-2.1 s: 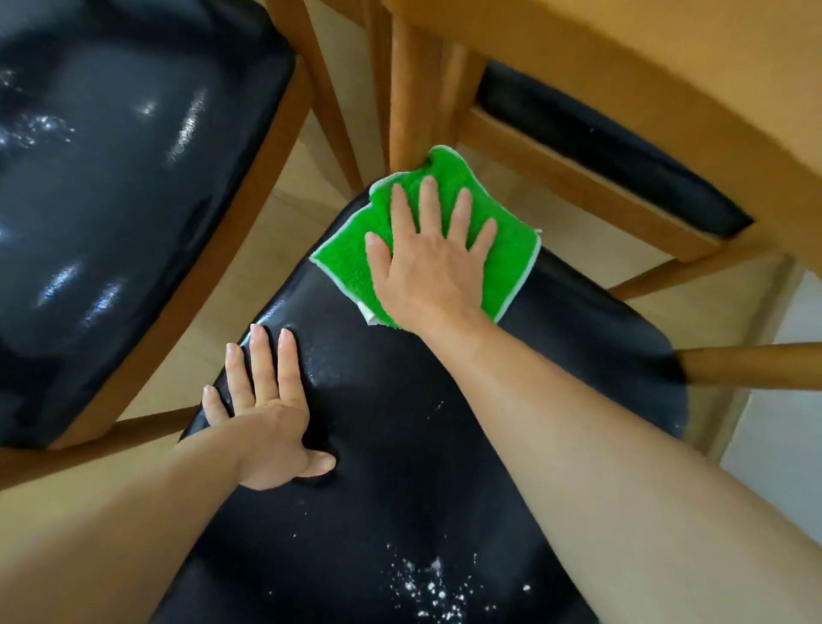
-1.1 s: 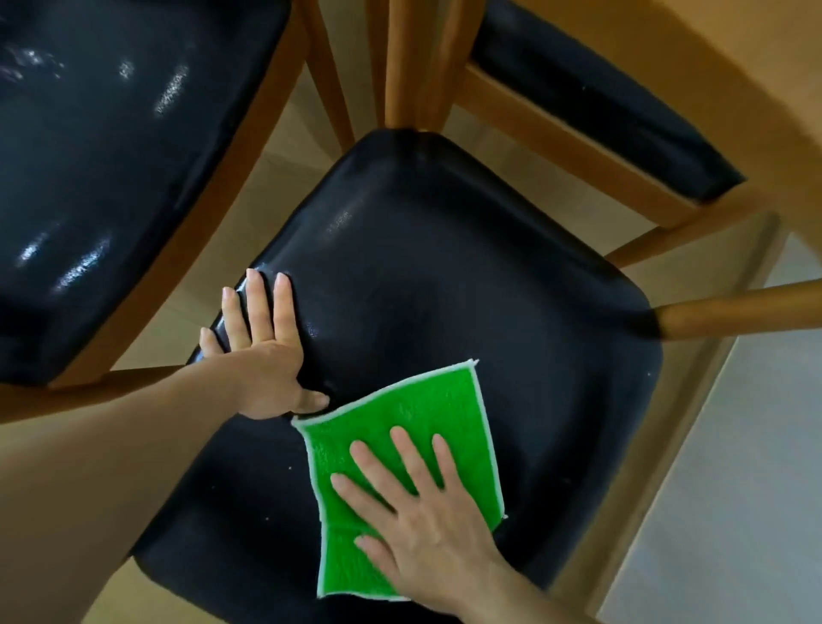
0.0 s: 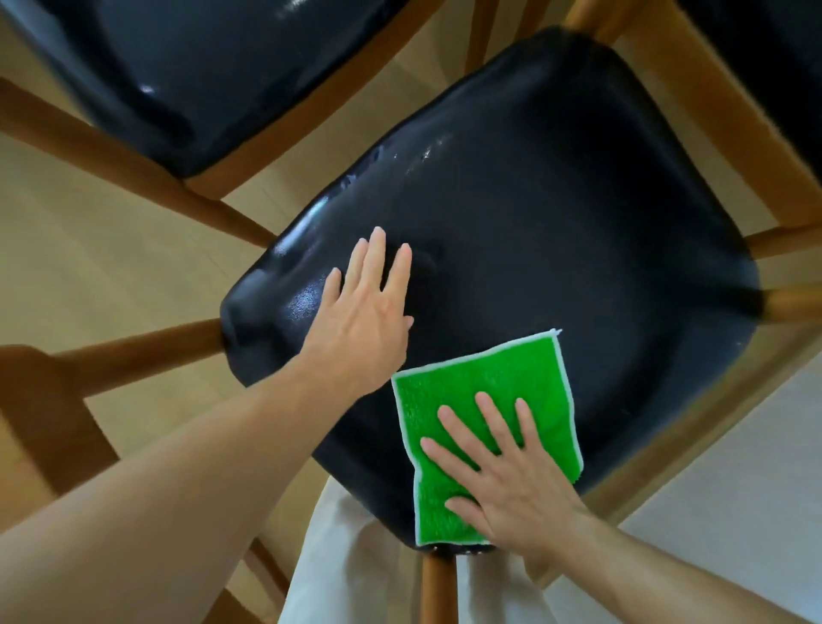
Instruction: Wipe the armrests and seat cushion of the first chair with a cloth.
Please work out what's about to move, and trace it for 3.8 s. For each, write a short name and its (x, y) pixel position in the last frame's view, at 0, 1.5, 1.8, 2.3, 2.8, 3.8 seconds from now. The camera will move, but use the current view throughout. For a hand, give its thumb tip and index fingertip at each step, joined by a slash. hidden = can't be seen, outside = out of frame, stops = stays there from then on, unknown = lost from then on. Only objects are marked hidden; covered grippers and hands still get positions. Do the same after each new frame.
green cleaning cloth with white trim: (488, 435) (415, 231) (445, 162) (359, 322) (535, 214) (682, 308)
left hand: (408, 312)/(400, 237) (290, 225)/(283, 229) (288, 244)/(290, 247) (318, 225)/(291, 243) (408, 268)/(379, 209) (499, 301)/(469, 244)
right hand: (449, 498)/(430, 433) (362, 247)/(368, 189) (382, 153)/(408, 115) (307, 369)/(313, 306) (481, 240)/(503, 179) (656, 288)/(713, 273)

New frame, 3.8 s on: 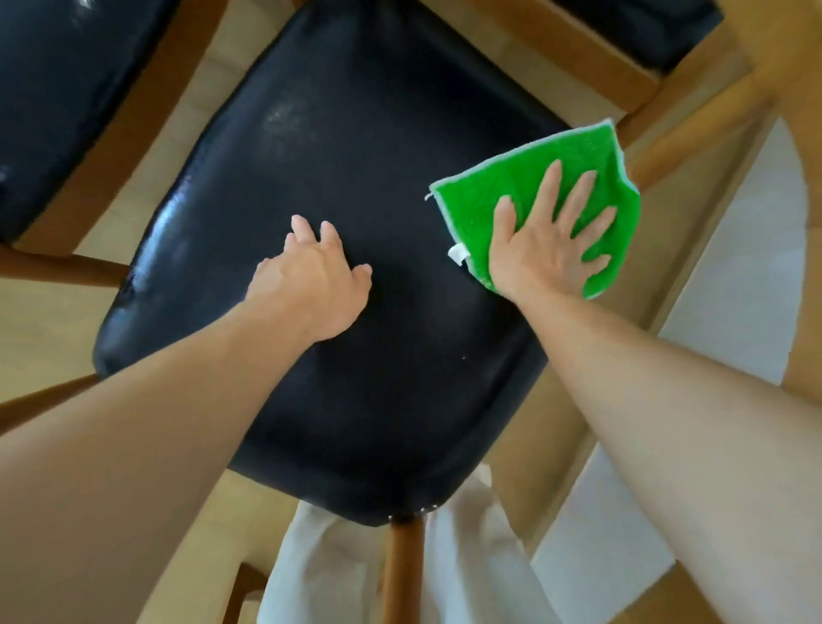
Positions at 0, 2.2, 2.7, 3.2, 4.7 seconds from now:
green cleaning cloth with white trim: (539, 212) hidden (481, 414) (312, 379) (238, 337)

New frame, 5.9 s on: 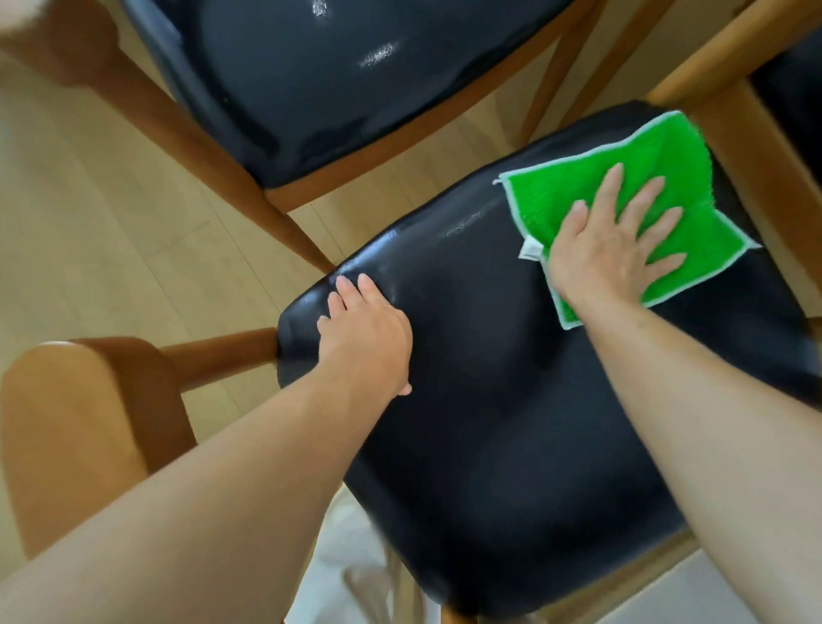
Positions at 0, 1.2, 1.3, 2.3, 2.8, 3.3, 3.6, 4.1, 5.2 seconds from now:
green cleaning cloth with white trim: (623, 216) (572, 184) (526, 218) (703, 228) (525, 227) (632, 218) (726, 284) (744, 417) (496, 412)
left hand: (399, 390)/(354, 274) (395, 393)/(355, 277) (398, 391)/(354, 276) (390, 387)/(361, 289) (392, 382)/(362, 289) (394, 390)/(354, 284) (391, 386)/(367, 297) (393, 390)/(355, 286) (387, 366)/(368, 294)
right hand: (578, 207)/(616, 170) (507, 194)/(520, 151) (461, 240)/(470, 188) (714, 192)/(748, 191) (464, 255)/(478, 200) (604, 220)/(629, 173) (754, 266)/(784, 252) (721, 415)/(789, 431) (428, 418)/(484, 389)

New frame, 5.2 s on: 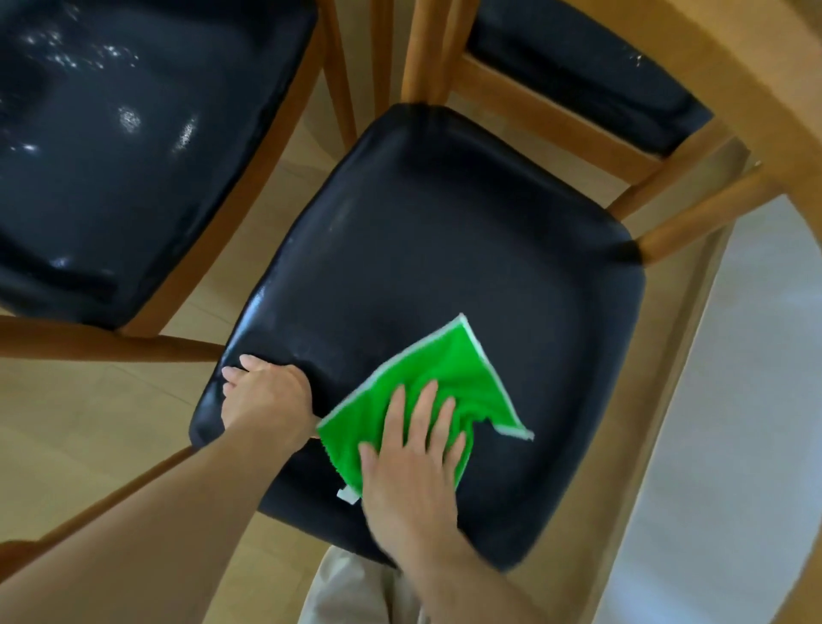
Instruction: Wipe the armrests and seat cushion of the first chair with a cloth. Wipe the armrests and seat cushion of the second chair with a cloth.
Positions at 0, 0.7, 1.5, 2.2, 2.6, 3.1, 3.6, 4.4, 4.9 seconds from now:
green cleaning cloth with white trim: (417, 405) (326, 275) (555, 210) (424, 247) (615, 314) (512, 495) (282, 486) (54, 445) outside
left hand: (314, 419)/(267, 367) (323, 431)/(259, 368) (326, 436)/(241, 362) (327, 429)/(242, 362) (327, 423)/(263, 366) (371, 487)/(317, 414) (324, 389)/(316, 419) (43, 353)/(107, 311) outside
right hand: (362, 445)/(400, 392) (286, 305)/(288, 257) (553, 203)/(572, 182) (416, 271)/(406, 229) (603, 328)/(635, 314) (495, 490)/(552, 471) (299, 431)/(287, 482) outside outside

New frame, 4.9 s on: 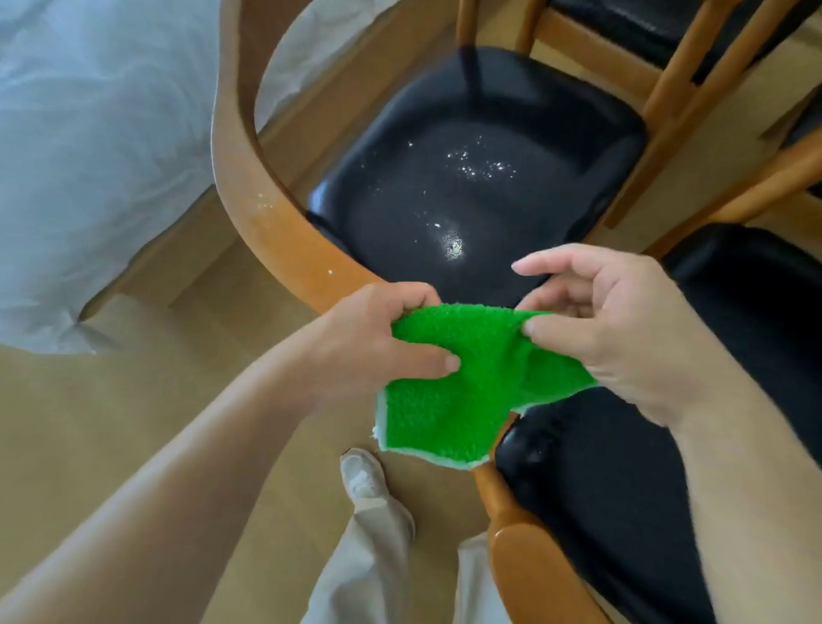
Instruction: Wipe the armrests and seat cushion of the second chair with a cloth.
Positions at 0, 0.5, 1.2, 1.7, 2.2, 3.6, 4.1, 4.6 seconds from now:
green cleaning cloth with white trim: (469, 373) (394, 323) (280, 236) (276, 233) (227, 141) (239, 62) outside outside
left hand: (462, 366)/(443, 344) (341, 311)/(309, 324) (241, 245)/(268, 258) (250, 242)/(279, 256) (192, 130)/(222, 156) (228, 105)/(231, 45) outside (251, 12)/outside
right hand: (519, 332)/(511, 274) (372, 325)/(423, 290) (249, 228)/(273, 177) (252, 237)/(278, 180) (211, 126)/(240, 80) (225, 52)/(254, 59) outside outside

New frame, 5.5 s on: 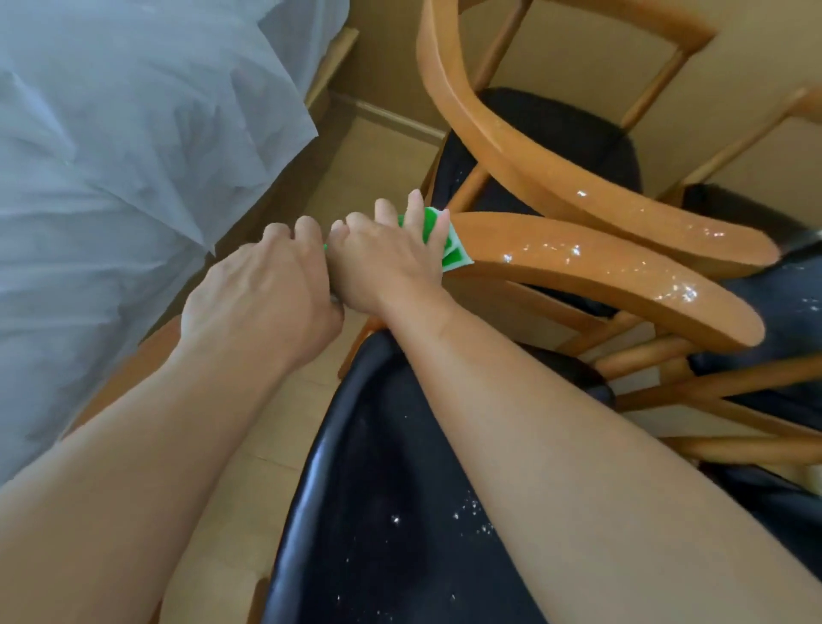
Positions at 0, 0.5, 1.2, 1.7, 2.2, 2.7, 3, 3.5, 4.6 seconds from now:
green cleaning cloth with white trim: (411, 242) (477, 252) (631, 294) (584, 275) (633, 288) (704, 319) (635, 294) (699, 323) (518, 466)
left hand: (335, 292)/(307, 256) (394, 288)/(348, 256) (407, 273)/(363, 246) (519, 282)/(511, 194) (525, 286)/(492, 223) (520, 283)/(493, 221) (516, 283)/(490, 220) (515, 282)/(491, 211) (388, 439)/(360, 379)
right hand: (346, 231)/(348, 231) (472, 221)/(473, 184) (626, 273)/(636, 237) (568, 244)/(596, 207) (612, 249)/(662, 231) (710, 280)/(750, 265) (623, 255)/(659, 232) (721, 292)/(736, 273) (483, 476)/(504, 428)

